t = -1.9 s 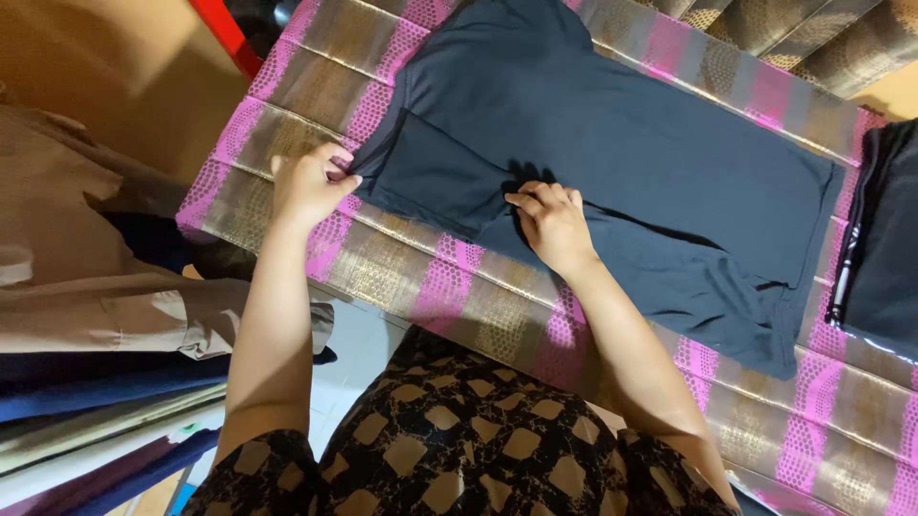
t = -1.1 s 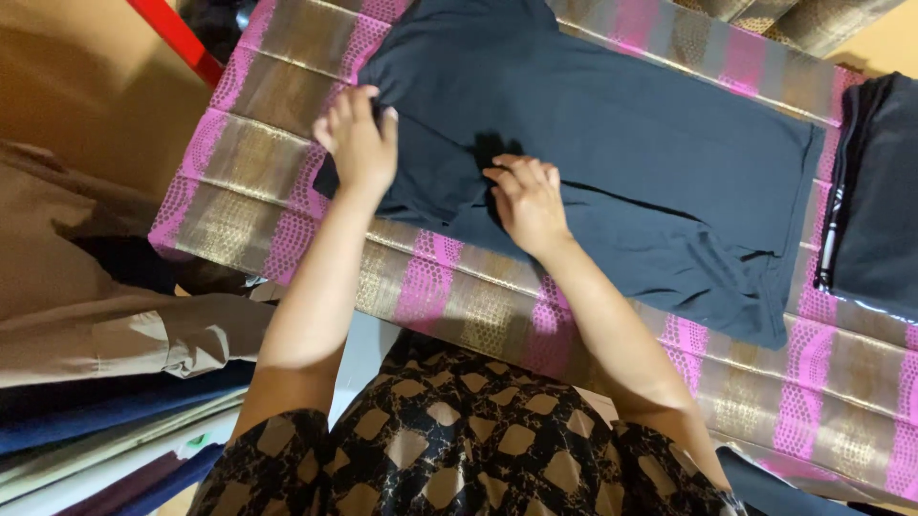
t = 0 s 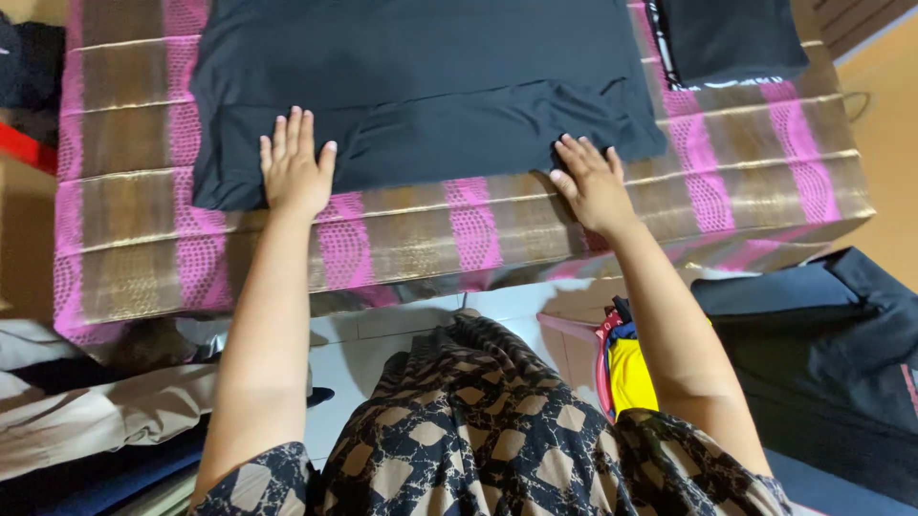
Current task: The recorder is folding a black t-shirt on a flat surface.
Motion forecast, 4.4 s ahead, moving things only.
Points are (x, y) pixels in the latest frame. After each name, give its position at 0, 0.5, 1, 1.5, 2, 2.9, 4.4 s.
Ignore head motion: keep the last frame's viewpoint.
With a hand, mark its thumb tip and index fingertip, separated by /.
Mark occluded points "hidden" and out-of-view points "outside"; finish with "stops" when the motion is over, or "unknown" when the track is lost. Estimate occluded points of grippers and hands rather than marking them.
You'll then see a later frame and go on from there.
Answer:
black t-shirt: (423, 79) (424, 90) (431, 94) (431, 100) (429, 96) (421, 99) (437, 84)
left hand: (330, 146)/(304, 111) (405, 123)/(398, 109) (405, 112)/(406, 114) (408, 114)/(405, 116) (402, 113)/(398, 114) (408, 116)/(401, 108) (491, 133)/(489, 112)
right hand: (554, 175)/(560, 145) (639, 109)/(655, 79) (660, 86)/(673, 84) (655, 117)/(663, 103) (673, 136)/(655, 96) (653, 132)/(647, 105) (645, 87)/(662, 68)

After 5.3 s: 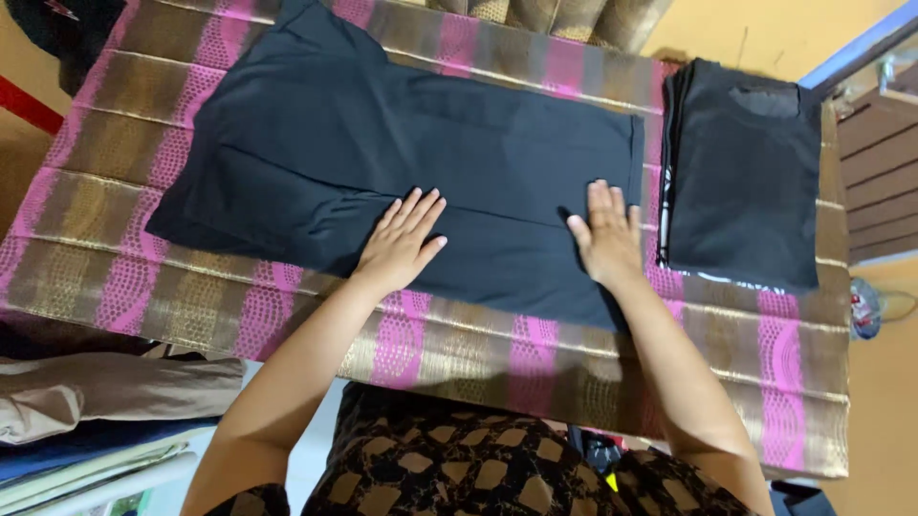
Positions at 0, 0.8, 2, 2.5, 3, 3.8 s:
black t-shirt: (416, 179) (388, 180) (385, 195) (378, 190) (402, 194) (414, 179)
left hand: (443, 240)/(440, 198) (245, 60)/(222, 42) (195, 140)/(189, 145) (159, 127)/(157, 134) (223, 95)/(215, 104) (324, 121)/(320, 91)
right hand: (571, 222)/(592, 185) (581, 135)/(576, 99) (603, 213)/(596, 203) (609, 214)/(599, 210) (384, 183)/(379, 169) (324, 119)/(335, 89)

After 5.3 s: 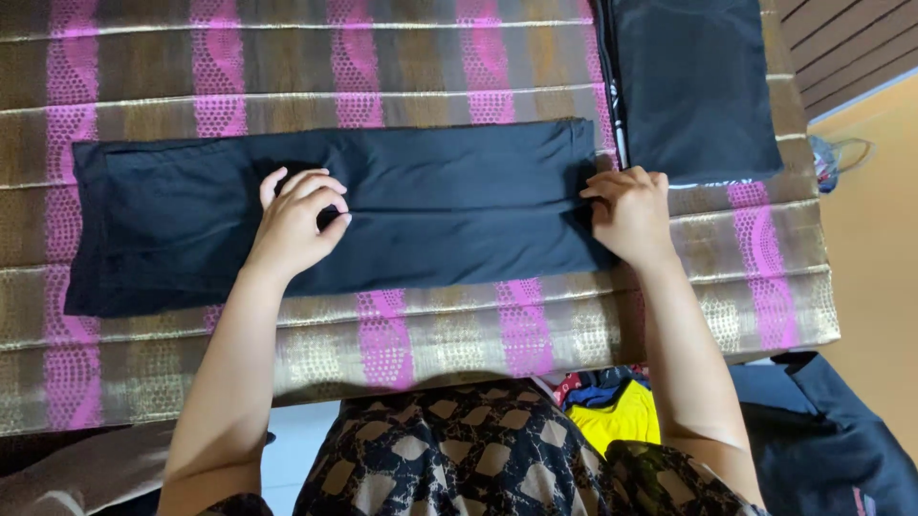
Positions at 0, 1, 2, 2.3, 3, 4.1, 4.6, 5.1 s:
black t-shirt: (341, 211) (327, 229) (321, 216) (318, 220) (319, 251) (189, 267) (190, 262) (213, 242)
left hand: (346, 220)/(340, 213) (418, 178)/(399, 136) (487, 232)/(471, 177) (577, 290)/(560, 213) (510, 233)/(528, 187) (61, 325)/(7, 273) (71, 286)/(43, 246) (155, 203)/(112, 168)
right hand: (596, 199)/(587, 194) (505, 175)/(531, 128) (554, 156)/(561, 129) (555, 152)/(554, 127) (520, 111)/(506, 81) (85, 198)/(74, 184) (102, 208)/(83, 177) (251, 215)/(268, 167)

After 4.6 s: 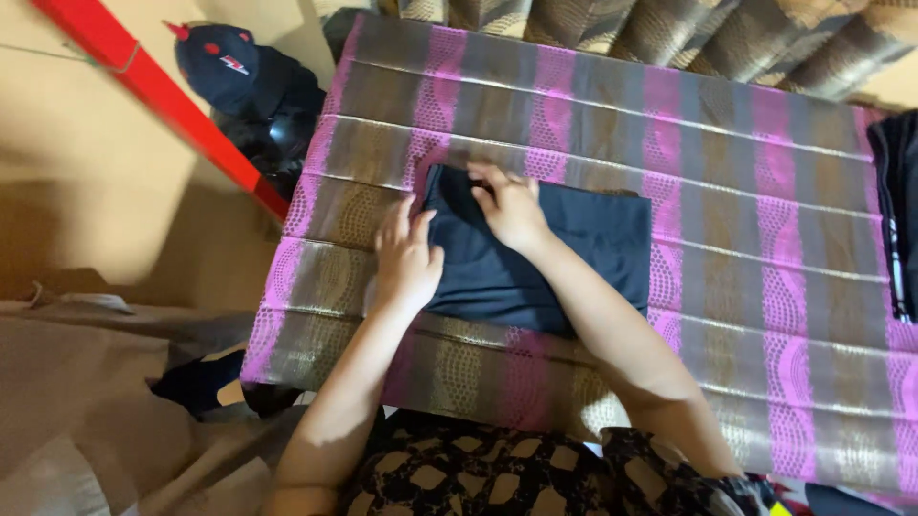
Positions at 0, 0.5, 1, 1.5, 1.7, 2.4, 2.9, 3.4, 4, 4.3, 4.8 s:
black t-shirt: (534, 255) (532, 244) (532, 244) (536, 246) (538, 245) (544, 240) (533, 241) (533, 238) (541, 244) (679, 180) (703, 266)
left hand: (433, 247)/(429, 210) (494, 199)/(468, 163) (475, 216)/(455, 176) (431, 260)/(407, 262) (420, 250)/(401, 262) (648, 225)/(651, 204) (658, 201)/(653, 195) (593, 180)/(593, 168) (475, 170)/(475, 157) (554, 117)/(563, 108) (589, 284)/(604, 283)
right hand: (477, 193)/(474, 166) (573, 230)/(596, 196) (621, 301)/(658, 260) (643, 343)/(645, 334) (662, 346)/(657, 343) (657, 343)/(665, 337) (648, 354)/(661, 352) (665, 321)/(661, 311) (654, 224)/(656, 222) (793, 214)/(813, 218) (807, 358)/(796, 343)

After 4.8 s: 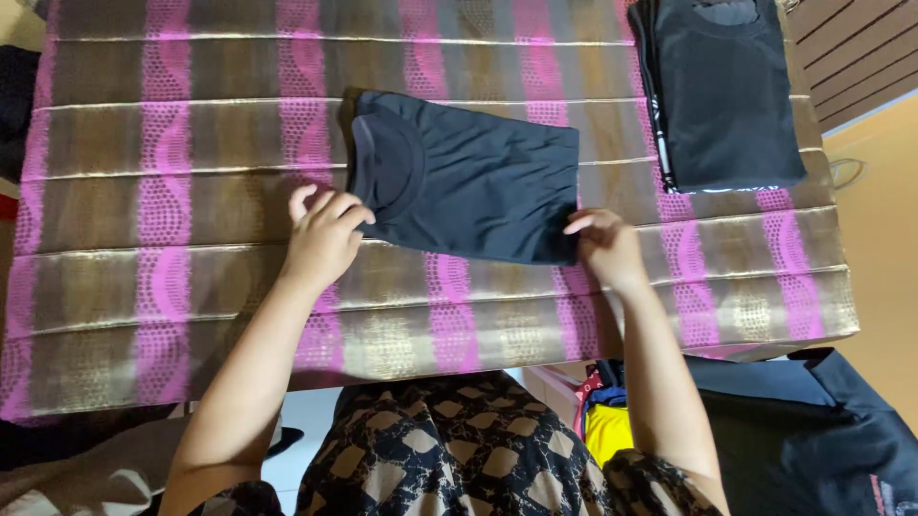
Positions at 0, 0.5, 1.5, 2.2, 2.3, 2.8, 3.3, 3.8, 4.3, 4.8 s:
black t-shirt: (466, 179) (469, 171) (479, 171) (477, 192) (479, 202) (485, 207) (483, 185) (479, 162) stops
left hand: (357, 229)/(368, 224) (346, 233)/(349, 221) (376, 121)/(350, 105) (398, 148)/(369, 128) (398, 152)/(369, 137) (411, 191)/(411, 142) (435, 224)/(422, 228) (440, 258)/(435, 273) (444, 273)/(426, 261) (494, 240)/(457, 200)
right hand: (589, 243)/(572, 232) (584, 256)/(577, 240) (593, 164)/(597, 155) (517, 131)/(522, 120) (511, 134)/(520, 127) (527, 159)/(540, 129) (550, 200)/(567, 177) (571, 209)/(580, 209) (573, 222)/(583, 226) (568, 222)/(580, 210)

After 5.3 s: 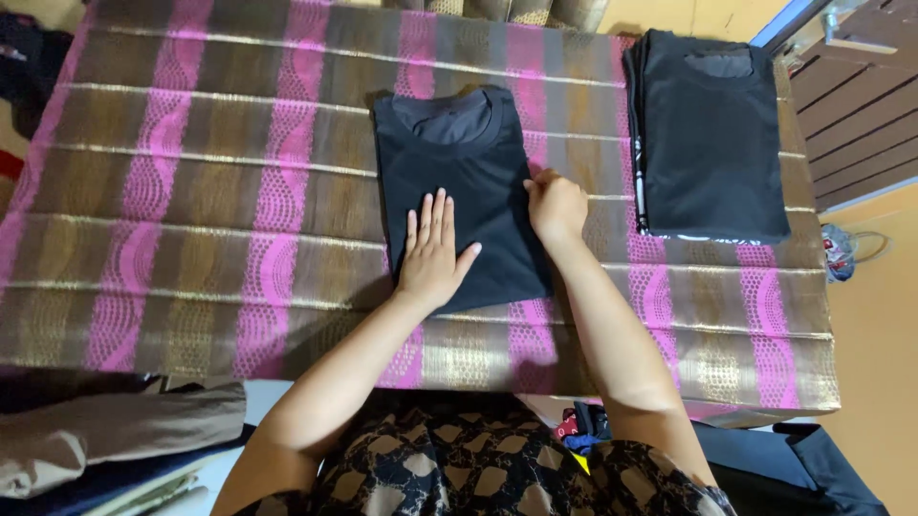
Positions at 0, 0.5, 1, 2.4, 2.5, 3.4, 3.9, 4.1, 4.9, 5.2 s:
black t-shirt: (462, 201) (454, 207) (454, 207) (454, 207) (454, 207) (454, 207) (461, 212) (463, 215) (707, 161) (685, 166)
left hand: (477, 246)/(445, 198) (437, 173)/(407, 142) (459, 189)/(436, 153) (475, 274)/(475, 218) (479, 298)/(487, 245) (431, 219)/(430, 189) (404, 172)/(384, 127) (419, 169)/(414, 119) (664, 106)/(677, 49) (644, 108)/(649, 74)
right hand: (527, 183)/(537, 187) (477, 199)/(491, 167) (478, 142)/(495, 117) (500, 218)/(521, 181) (482, 193)/(501, 155) (510, 211)/(531, 182) (509, 205)/(539, 199) (520, 206)/(531, 201) (771, 175)/(769, 162) (757, 153)/(757, 145)

